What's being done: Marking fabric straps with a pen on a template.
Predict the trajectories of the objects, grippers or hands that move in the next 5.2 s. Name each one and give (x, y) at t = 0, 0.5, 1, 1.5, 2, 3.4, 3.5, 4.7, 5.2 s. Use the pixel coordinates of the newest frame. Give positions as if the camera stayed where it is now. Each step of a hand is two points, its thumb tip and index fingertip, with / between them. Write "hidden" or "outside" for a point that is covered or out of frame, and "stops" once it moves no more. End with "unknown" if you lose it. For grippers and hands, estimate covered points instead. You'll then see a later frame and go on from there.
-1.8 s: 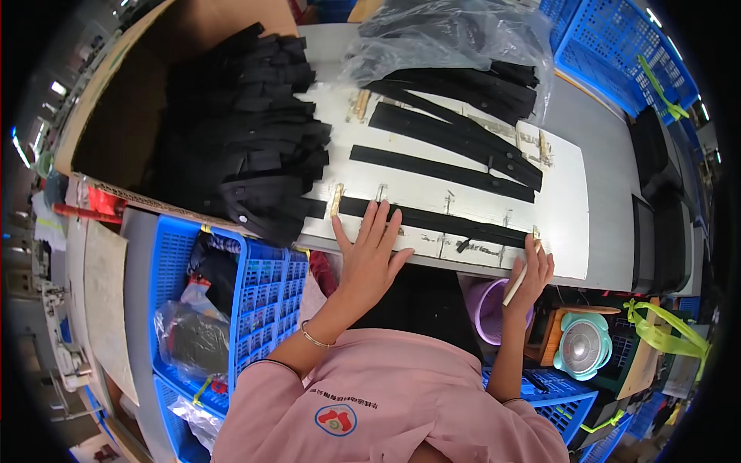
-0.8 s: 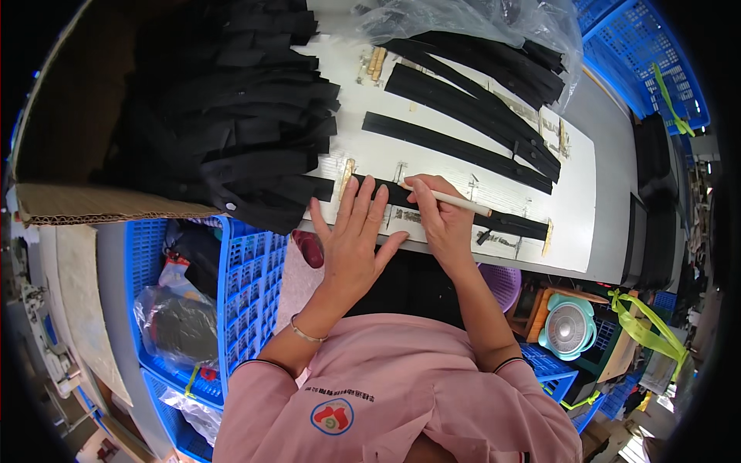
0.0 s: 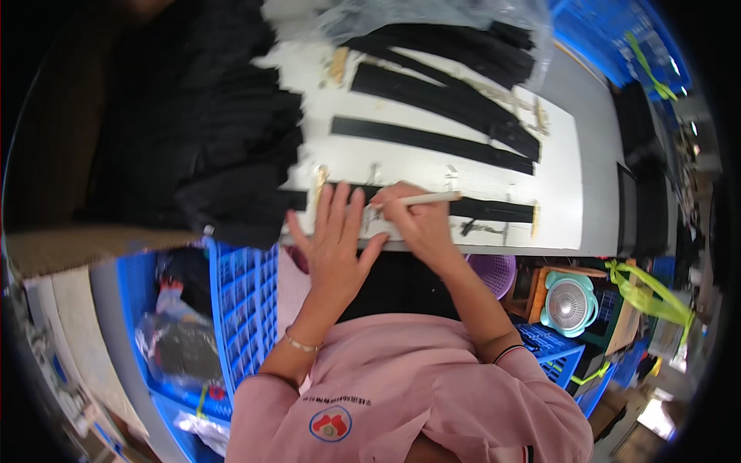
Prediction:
white marking pen: (419, 199) (404, 231) (444, 235) (491, 224) (475, 212) (526, 216) (525, 216) (536, 227) (538, 223)
black fabric strap: (452, 205) (404, 208) (406, 209) (419, 208) (419, 211) (393, 209) (393, 208) (401, 209) (424, 155)
left hand: (378, 237)/(358, 194) (351, 243)/(330, 205) (384, 240)/(381, 208) (420, 216)/(422, 209) (420, 218)/(424, 210) (458, 221)/(465, 212) (465, 222)/(471, 212) (457, 236)/(465, 210) (370, 174)/(372, 150)
right hand: (384, 200)/(377, 205) (392, 216)/(389, 203) (427, 219)/(431, 208) (461, 206)/(455, 196) (447, 201)/(443, 202) (507, 204)/(496, 206) (507, 204)/(495, 206) (514, 216)/(503, 223) (520, 210)/(507, 214)

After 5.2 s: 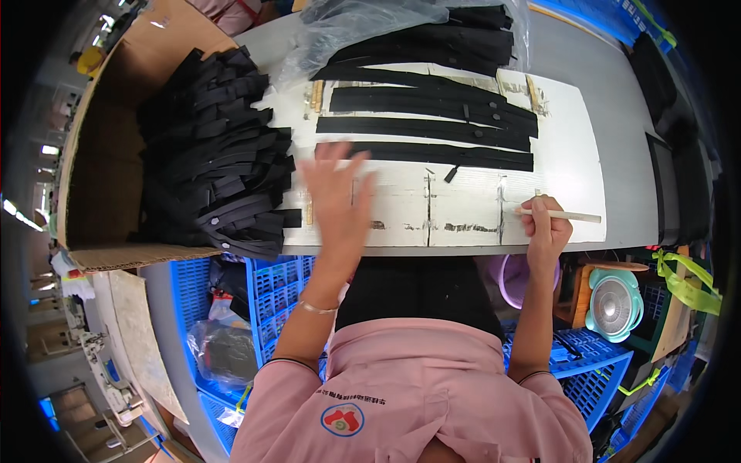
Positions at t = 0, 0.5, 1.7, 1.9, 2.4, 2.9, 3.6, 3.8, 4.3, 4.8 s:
white marking pen: (559, 214) (554, 212) (533, 257) (536, 255) (404, 199) (404, 201) (457, 209) (483, 203) (475, 204) (472, 200)
black fabric strap: hidden (260, 180) (426, 209) (426, 208) (430, 211) (428, 211) (414, 209) (421, 208) (414, 209) (422, 206)
left hand: (365, 178)/(361, 156) (314, 175)/(313, 171) (359, 236)/(349, 206) (362, 237)/(348, 206) (367, 235)/(353, 204) (372, 237)/(353, 206) (363, 236)/(351, 206) (366, 236)/(350, 206) (400, 237)/(391, 207) (415, 217)/(414, 209)
right hand: (536, 200)/(524, 207) (528, 198)/(516, 201) (529, 234)/(536, 215) (528, 228)/(534, 208) (371, 196)/(370, 196) (369, 197)/(370, 197) (420, 199)/(414, 208) (452, 191)/(445, 198) (445, 193)/(441, 198) (443, 195)/(439, 206)

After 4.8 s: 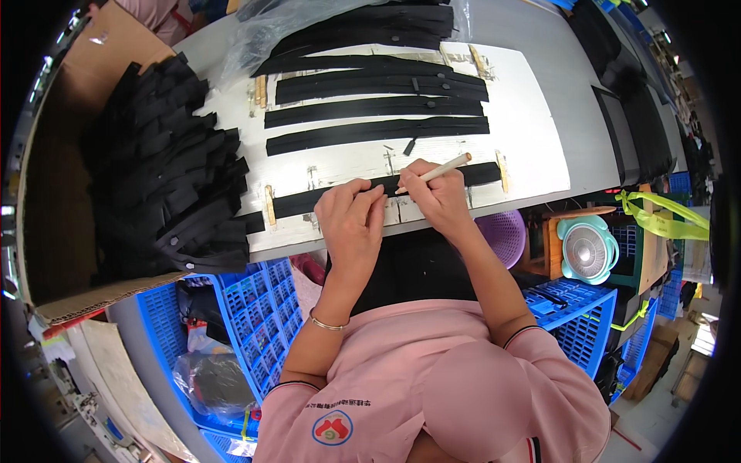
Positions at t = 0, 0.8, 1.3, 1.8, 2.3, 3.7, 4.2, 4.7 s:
white marking pen: (437, 172) (409, 147) (406, 141) (405, 141) (444, 171) (506, 176) (503, 172) (525, 173)
black fabric strap: (387, 186) (394, 183) (394, 183) (394, 183) (394, 183) (393, 190) (384, 189) (376, 132)
left hand: (382, 199)/(379, 192) outside/(424, 461) outside outside (394, 460)/(408, 459) (452, 189)/(454, 176) (450, 189)/(452, 170) (426, 165)/(418, 132)
right hand: (406, 172)/(403, 185) (389, 157)/(385, 168) (383, 150)/(382, 159) (383, 149)/(381, 157) (422, 167)/(410, 175) (479, 161)/(471, 169) (477, 170)/(473, 183) (508, 160)/(494, 173)

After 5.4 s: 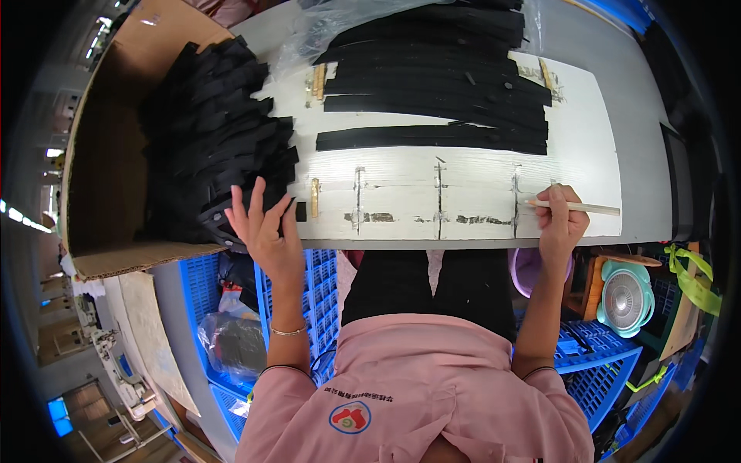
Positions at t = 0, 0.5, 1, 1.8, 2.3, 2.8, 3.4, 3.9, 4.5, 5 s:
white marking pen: (573, 206) (525, 252) (545, 254) (466, 212) (412, 191) (415, 193) (455, 201) (494, 191) (490, 193) (484, 194)
black fabric strap: (237, 185) (383, 189) (439, 196) (423, 196) (427, 194) (429, 199) (416, 196) (430, 196) (435, 196) (438, 194)
left hand: (294, 207)/(294, 198) (473, 205)/(475, 168) (414, 234)/(405, 195) (380, 231)/(349, 195) (384, 231)/(355, 194) (386, 232)/(354, 194) (381, 232)/(352, 195) (432, 241)/(413, 194) (442, 237)/(432, 199) (440, 236)/(431, 199)
right hand: (554, 188)/(540, 197) (496, 214)/(500, 191) (535, 227)/(541, 205) (428, 198)/(419, 191) (374, 187)/(374, 183) (375, 195)/(376, 193) (417, 194)/(409, 201) (460, 180)/(454, 184) (457, 184)/(451, 191) (453, 191)/(449, 203)

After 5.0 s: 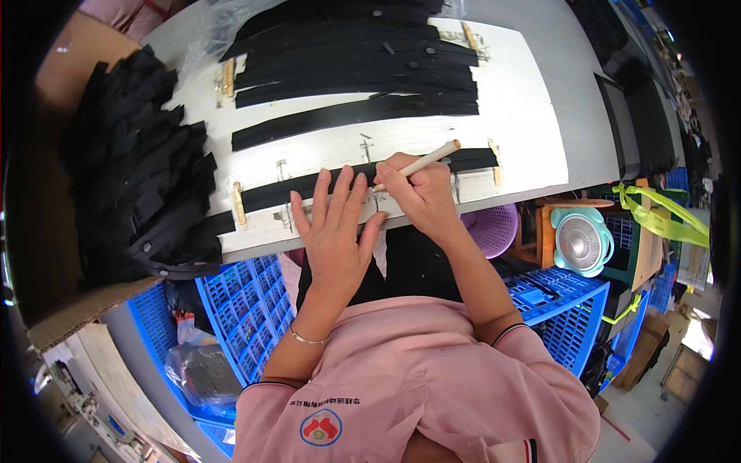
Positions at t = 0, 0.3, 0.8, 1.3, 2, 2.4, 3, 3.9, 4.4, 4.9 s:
white marking pen: (418, 164) (509, 154) (496, 163) (496, 166) (478, 181) (440, 107) (480, 161) (416, 219) (482, 210) (491, 202)
black fabric strap: (368, 174) (366, 175) (357, 179) (358, 181) (361, 174) (345, 94) (353, 93) stops
black fabric strap: hidden hidden hidden hidden hidden (165, 253) (175, 236) (302, 201) (369, 182) (356, 181)
left hand: (379, 217)/(362, 180) (373, 219)/(358, 182) (436, 182)/(435, 165) (436, 177)/(435, 165) outside (257, 430)/(245, 415) (217, 223)/(215, 217) (376, 194)/(381, 172) (329, 226)/(306, 187) (321, 226)/(296, 189)
right hand: (385, 168)/(382, 181) (475, 145)/(460, 152) (467, 151)/(455, 156) (464, 156)/(455, 161) (443, 164)/(453, 142) (411, 113)/(435, 88) (457, 143)/(474, 124) (399, 209)/(409, 185) (454, 207)/(485, 174) (467, 188)/(489, 159)

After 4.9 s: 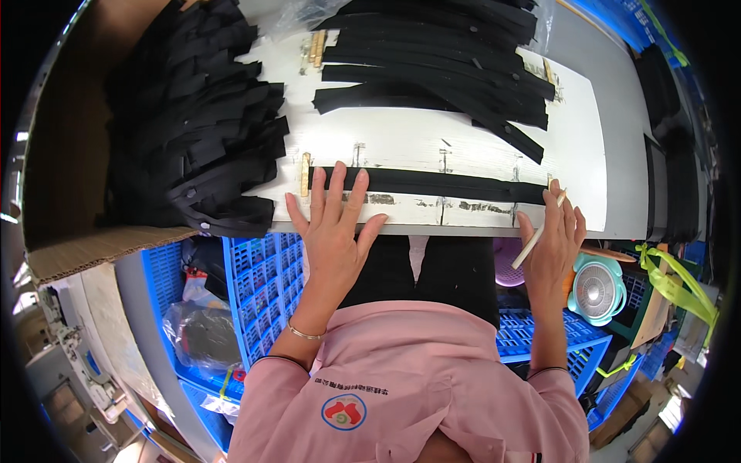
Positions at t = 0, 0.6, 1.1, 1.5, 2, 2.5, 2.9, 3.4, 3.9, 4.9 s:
white marking pen: (538, 233) (422, 175) (413, 177) (409, 183) (503, 185) (490, 186) (491, 190) (554, 198) (553, 192) (546, 195)
black fabric strap: (433, 183) (435, 187) (431, 187) (433, 187) (427, 184) (434, 184) (436, 184) (440, 185) (454, 186) (453, 185)
left hand: (377, 217)/(364, 175) (386, 217)/(345, 168) (387, 218)/(347, 170) (388, 217)/(348, 171) (383, 217)/(342, 172) (441, 241)/(426, 188) (436, 236)/(423, 189) (425, 231)/(421, 189) (491, 210)/(497, 189) (493, 197)/(498, 183)
right hand: (520, 214)/(546, 193) (380, 165)/(374, 162) (373, 170)/(370, 166) (368, 183)/(367, 186) (471, 170)/(455, 176) (460, 169)/(450, 174) (456, 179)/(450, 190) (527, 181)/(509, 190) (531, 176)/(515, 182) (519, 186)/(511, 194)

